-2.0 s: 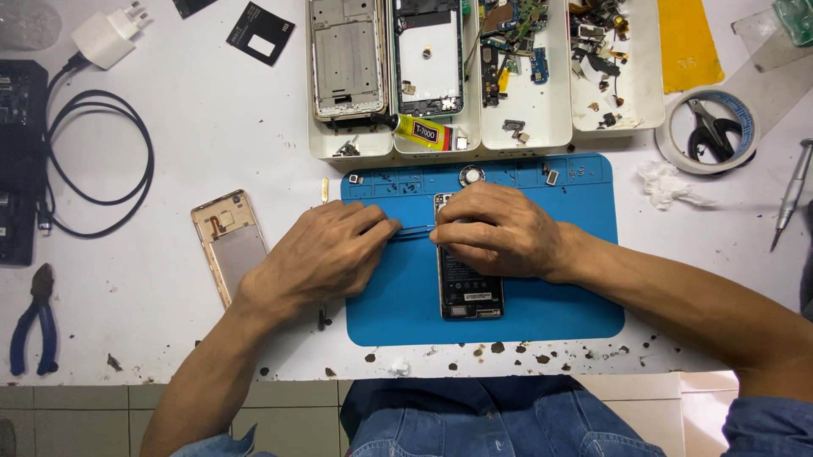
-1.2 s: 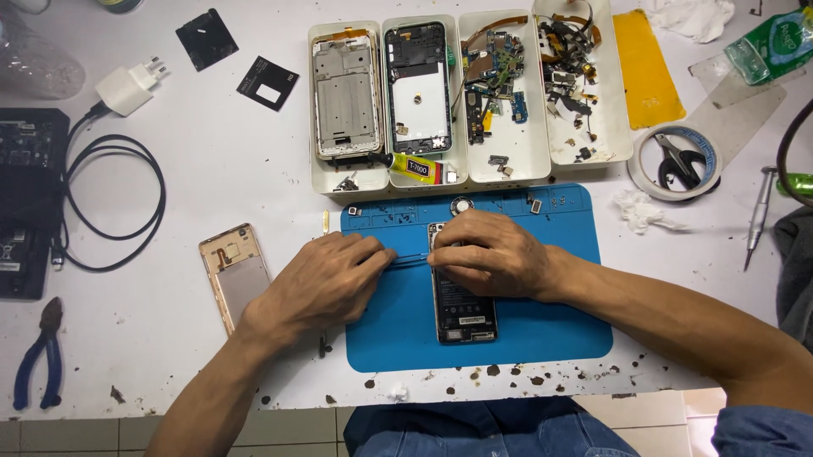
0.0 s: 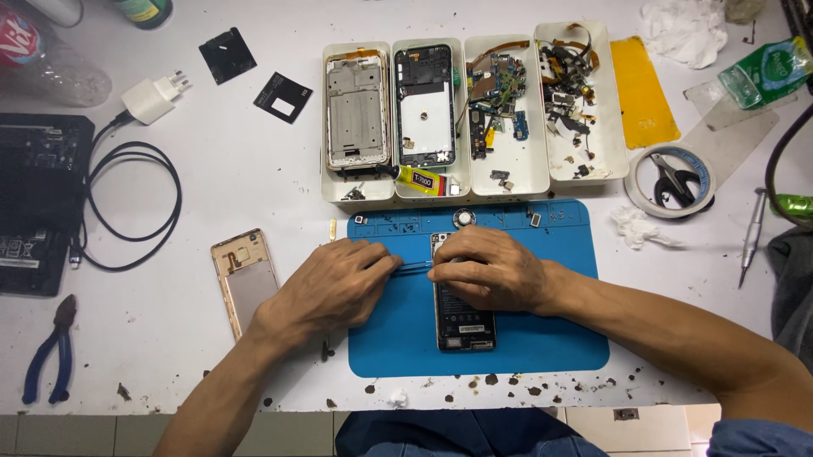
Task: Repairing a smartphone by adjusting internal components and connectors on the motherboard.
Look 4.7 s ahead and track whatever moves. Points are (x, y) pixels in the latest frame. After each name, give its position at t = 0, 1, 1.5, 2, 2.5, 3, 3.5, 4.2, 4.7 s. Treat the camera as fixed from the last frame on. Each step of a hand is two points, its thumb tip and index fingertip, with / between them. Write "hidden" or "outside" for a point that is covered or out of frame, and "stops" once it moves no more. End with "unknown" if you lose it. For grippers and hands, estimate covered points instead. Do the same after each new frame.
right hand: (437, 274)/(427, 279) (435, 270)/(430, 272) (438, 267)/(431, 269) (437, 266)/(432, 264) (438, 262)/(433, 258) (439, 260)/(434, 255) (431, 261)/(425, 260) stops

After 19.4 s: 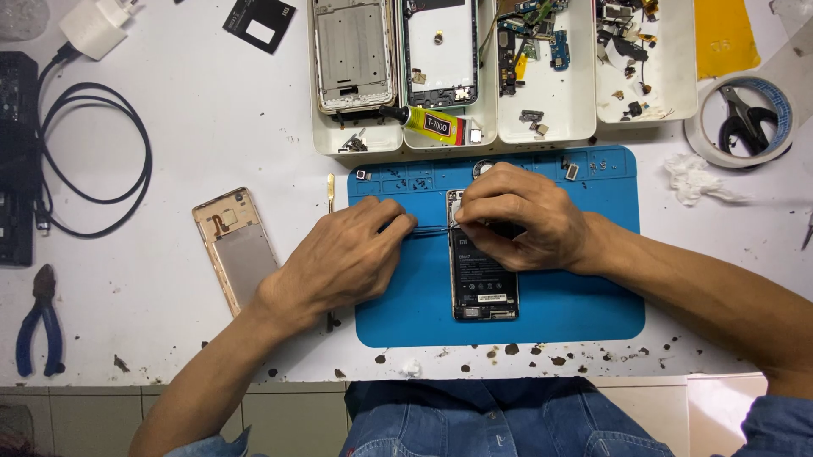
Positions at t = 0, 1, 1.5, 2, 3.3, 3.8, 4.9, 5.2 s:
left hand: (392, 232)/(405, 234) (401, 228)/(404, 234) (401, 229)/(403, 235) (403, 228)/(405, 236) stops

